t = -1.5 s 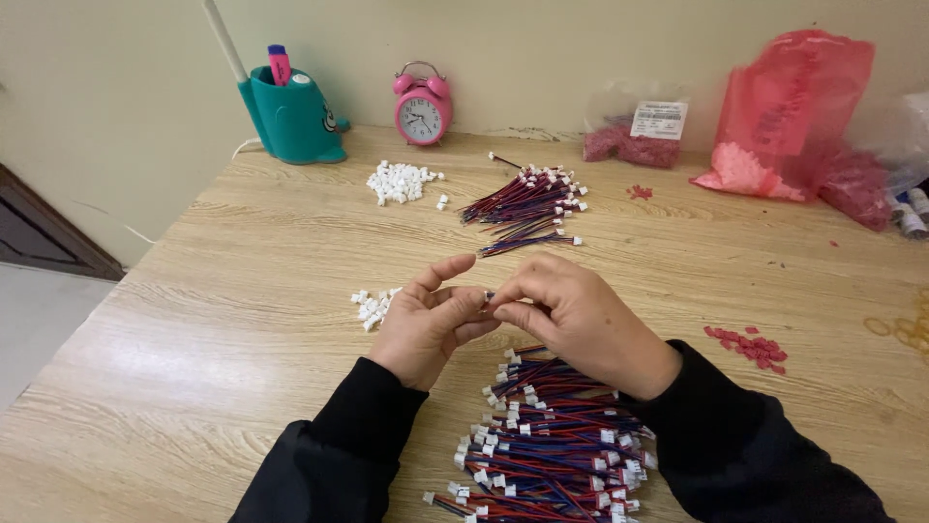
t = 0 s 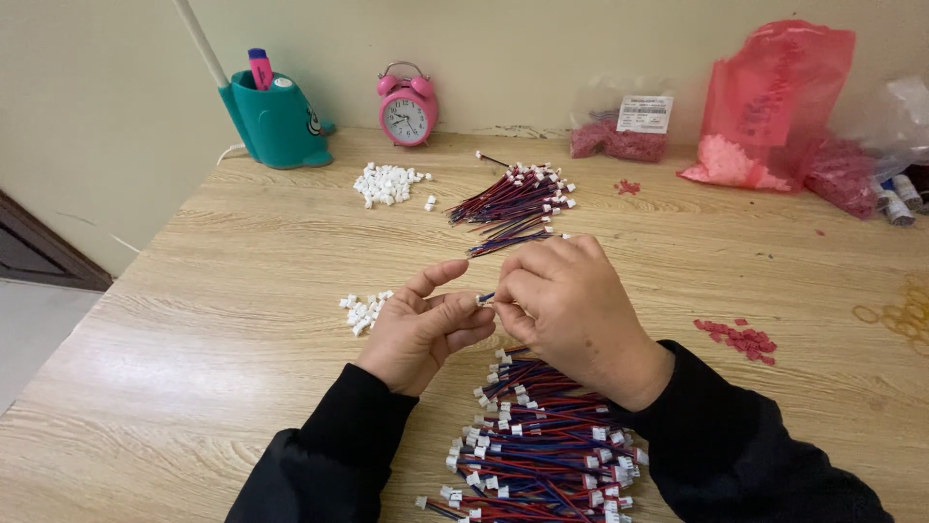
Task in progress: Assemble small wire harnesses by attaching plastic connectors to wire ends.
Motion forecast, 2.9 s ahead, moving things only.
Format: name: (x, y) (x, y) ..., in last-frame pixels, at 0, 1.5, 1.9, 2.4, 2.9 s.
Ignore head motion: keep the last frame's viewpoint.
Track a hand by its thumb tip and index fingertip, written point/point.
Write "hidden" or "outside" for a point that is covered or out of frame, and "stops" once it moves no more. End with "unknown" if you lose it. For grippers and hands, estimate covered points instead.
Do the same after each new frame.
red and blue wire harness with white connectors: (491, 299) (483, 298) (535, 314) (525, 326) (525, 326)
red and blue wire with one white connector: (517, 243) (517, 243) (517, 243) (522, 239) (498, 300)
left hand: (470, 302)/(463, 268) (476, 301)/(466, 272) (497, 317)/(492, 287) (497, 317)/(500, 302) (482, 301)/(482, 264)
right hand: (498, 299)/(515, 306) (491, 301)/(496, 303) (550, 239)/(540, 234) (558, 240)/(559, 243) (505, 298)/(504, 287)

